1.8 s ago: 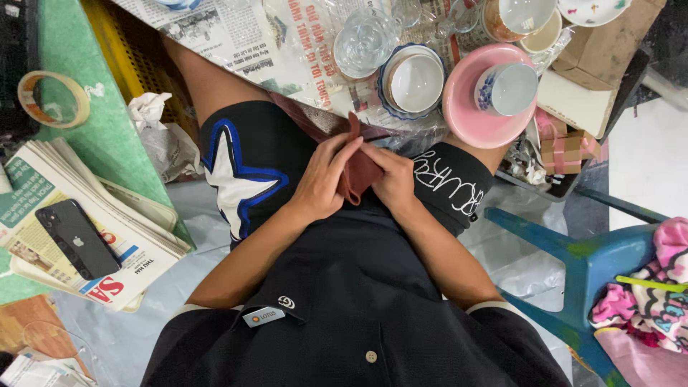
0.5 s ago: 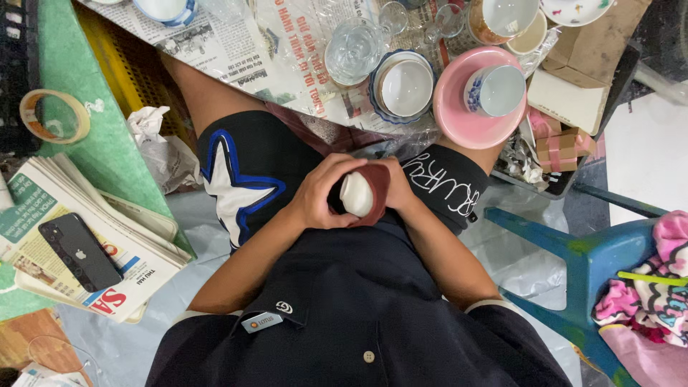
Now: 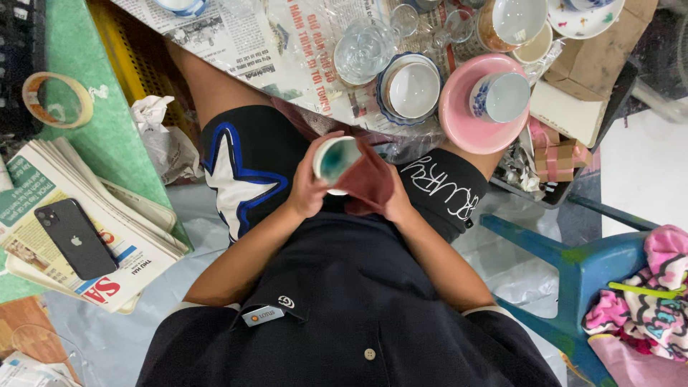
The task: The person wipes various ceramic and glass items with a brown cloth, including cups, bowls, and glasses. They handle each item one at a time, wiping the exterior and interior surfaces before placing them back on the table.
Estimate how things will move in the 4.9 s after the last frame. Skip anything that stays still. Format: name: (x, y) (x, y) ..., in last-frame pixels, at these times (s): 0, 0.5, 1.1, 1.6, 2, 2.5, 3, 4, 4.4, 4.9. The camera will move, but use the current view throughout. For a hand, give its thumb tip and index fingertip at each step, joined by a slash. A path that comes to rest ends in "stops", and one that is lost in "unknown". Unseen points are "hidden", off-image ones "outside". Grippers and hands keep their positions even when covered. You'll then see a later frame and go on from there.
brown cloth: (368, 180) (394, 160) (331, 189) (372, 190) (353, 209) (377, 195) (364, 187) (335, 168) (354, 168) (358, 210)
left hand: (321, 186)/(333, 137) (299, 150)/(334, 144) (358, 194)/(359, 159) (387, 199)/(391, 152) (363, 221)/(370, 164) (390, 198)/(400, 162) (372, 171)/(372, 133) (374, 192)/(379, 148) (317, 201)/(316, 186) (353, 227)/(356, 193)
right hand: (355, 184)/(357, 145) (369, 201)/(392, 137) (364, 197)/(363, 133) (406, 213)/(413, 134) (350, 251)/(339, 180) (399, 209)/(412, 122) (374, 201)/(400, 119) (389, 155)/(365, 142) (401, 155)/(392, 143) (366, 202)/(369, 177)

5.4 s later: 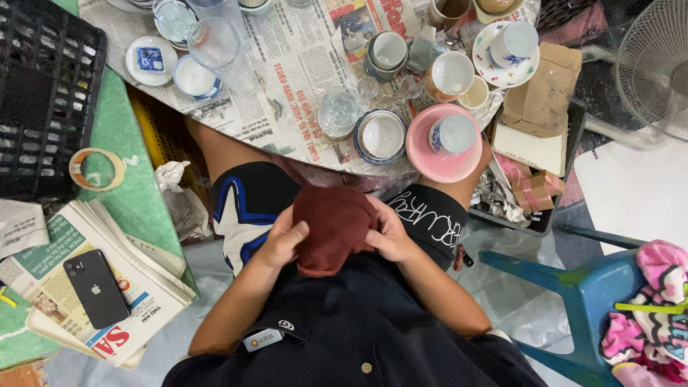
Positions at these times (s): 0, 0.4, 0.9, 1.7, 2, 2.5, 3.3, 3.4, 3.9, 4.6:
brown cloth: (331, 226) (343, 242) (342, 230) (344, 213) (338, 232) (341, 222) (358, 219) (379, 219) (373, 230) (371, 229)
white cup with teal interior: hidden hidden hidden (348, 231) (343, 237) (336, 245) (323, 218) (318, 207) (293, 94) (297, 17)
left hand: (305, 224)/(324, 196) (321, 249)/(324, 214) (303, 228)/(332, 204) (306, 194)/(336, 190) (315, 214)/(336, 200) (311, 189)/(318, 190) (311, 225)/(339, 182) (284, 193)/(326, 175) (309, 109)/(284, 69) (330, 41)/(325, 12)
right hand: (368, 235)/(348, 199) (371, 256)/(348, 226) (373, 238)/(342, 206) (377, 207)/(355, 191) (357, 250)/(343, 202) (370, 205)/(346, 196) (378, 221)/(368, 197) (406, 217)/(392, 190) (402, 229)/(387, 203) (395, 232)/(374, 218)

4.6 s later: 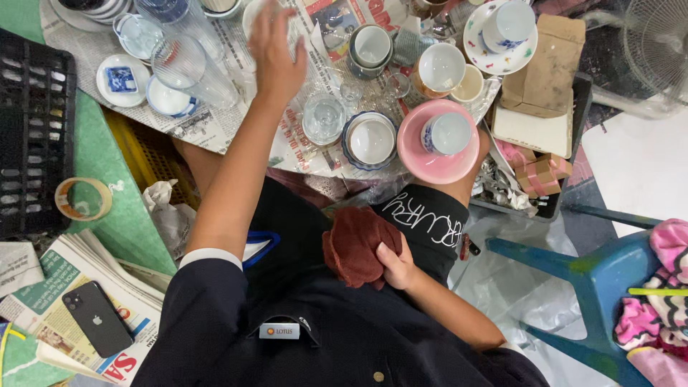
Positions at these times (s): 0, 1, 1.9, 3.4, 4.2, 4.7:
brown cloth: (360, 246) (361, 231) (313, 242) (348, 251) (347, 214) (352, 244)
white cup with teal interior: (263, 22) (257, 38) stops
tall white floral cup: (372, 45) (337, 22) (304, 235) (320, 237) (315, 219) (315, 230)
left hand: (304, 44)/(294, 13) (321, 29)/outside (299, 212)/(314, 215) (323, 256)/(319, 216) (311, 226)/(315, 198) (296, 243)/(317, 203)
right hand: (384, 250)/(364, 233) (406, 244)/(373, 214) (330, 263)/(323, 244) (367, 263)/(347, 240) (344, 263)/(337, 249) (349, 265)/(342, 249)

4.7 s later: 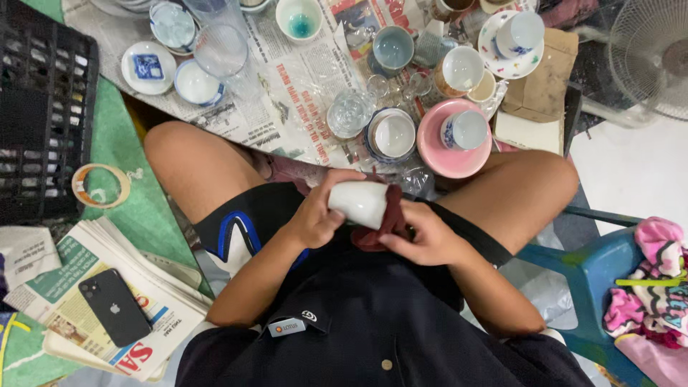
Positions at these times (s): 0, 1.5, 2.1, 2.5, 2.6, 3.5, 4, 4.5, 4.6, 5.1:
brown cloth: (387, 218) (397, 154) (393, 150) (416, 167) (418, 179) (443, 178) (391, 174) (399, 181) stops
tall white floral cup: (358, 203) (371, 151) (365, 154) (334, 134) (337, 147) (354, 154) (360, 164) (366, 179) stops
left hand: (343, 214)/(358, 178) (366, 175)/(372, 140) (364, 170)/(366, 137) (334, 162)/(351, 118) (340, 172)/(350, 127) (348, 166)/(352, 126) (354, 166)/(357, 140) (211, 157)/(210, 149) (214, 184)/(210, 180) (194, 218)/(186, 217)
right hand: (384, 239)/(378, 224) (385, 191)/(380, 173) (386, 183)/(386, 177) (399, 183)/(394, 154) (424, 174)/(406, 145) (407, 176)/(400, 153) (375, 169)/(370, 149) (369, 174)/(360, 155) (369, 175)/(360, 156) (369, 180)/(360, 160)

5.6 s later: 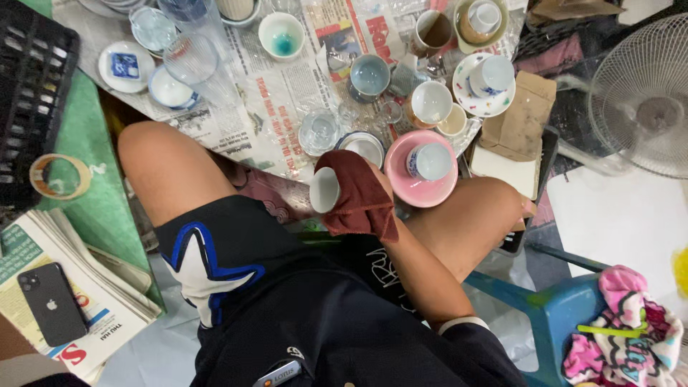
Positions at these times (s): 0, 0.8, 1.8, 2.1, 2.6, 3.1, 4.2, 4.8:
brown cloth: (358, 196) (383, 201) (342, 189) (371, 187) (353, 205) (365, 194) (359, 202) (337, 169)
tall white floral cup: (326, 190) (347, 189) (344, 187) (343, 186) (339, 183) (335, 180) (340, 185) (343, 181)
left hand: (171, 208)/(158, 207) (359, 208)/(372, 162) (350, 199)/(354, 174) (354, 202)/(341, 168) (341, 186)/(347, 160) (348, 190)/(338, 157) (349, 209)/(341, 164) (337, 175)/(347, 159)
right hand: (330, 195)/(322, 173) (364, 198)/(363, 180) (340, 202)/(341, 180) (360, 190)/(357, 176) (335, 203)/(336, 184) (342, 200)/(354, 162) (349, 188)/(353, 166) (338, 204)/(346, 181)

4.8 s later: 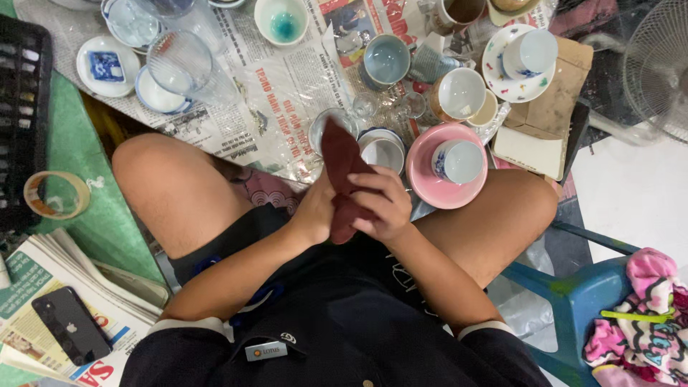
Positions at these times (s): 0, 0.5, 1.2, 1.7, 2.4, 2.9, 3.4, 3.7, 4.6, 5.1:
brown cloth: (344, 177) (382, 192) (348, 209) (338, 208) (330, 204) (328, 210) (362, 192) (386, 175) (361, 238) (376, 182)
tall white floral cup: (351, 196) (354, 193) (156, 54) (162, 49) (137, 67) (154, 75) (144, 86) stops
small clear glass: (324, 129) (324, 129) (324, 129) (324, 129) (324, 129) (324, 129) (324, 129) (328, 130) (335, 202) (348, 174)
left hand: (343, 184)/(354, 161) (366, 211)/(348, 165) (180, 73)/(129, 6) (185, 65)/(147, 11) (160, 83)/(126, 42) (172, 94)/(136, 45) (270, 136)/(260, 119) (333, 147)/(336, 113) (345, 206)/(339, 177) (346, 155)/(340, 155)
right hand: (346, 216)/(354, 190) (373, 175)/(370, 154) (334, 205)/(330, 199) (332, 202)/(321, 194) (322, 198)/(316, 198) (313, 212)/(310, 202) (369, 174)/(356, 162) (412, 167)/(390, 147) (366, 206)/(345, 184) (366, 185)/(377, 167)

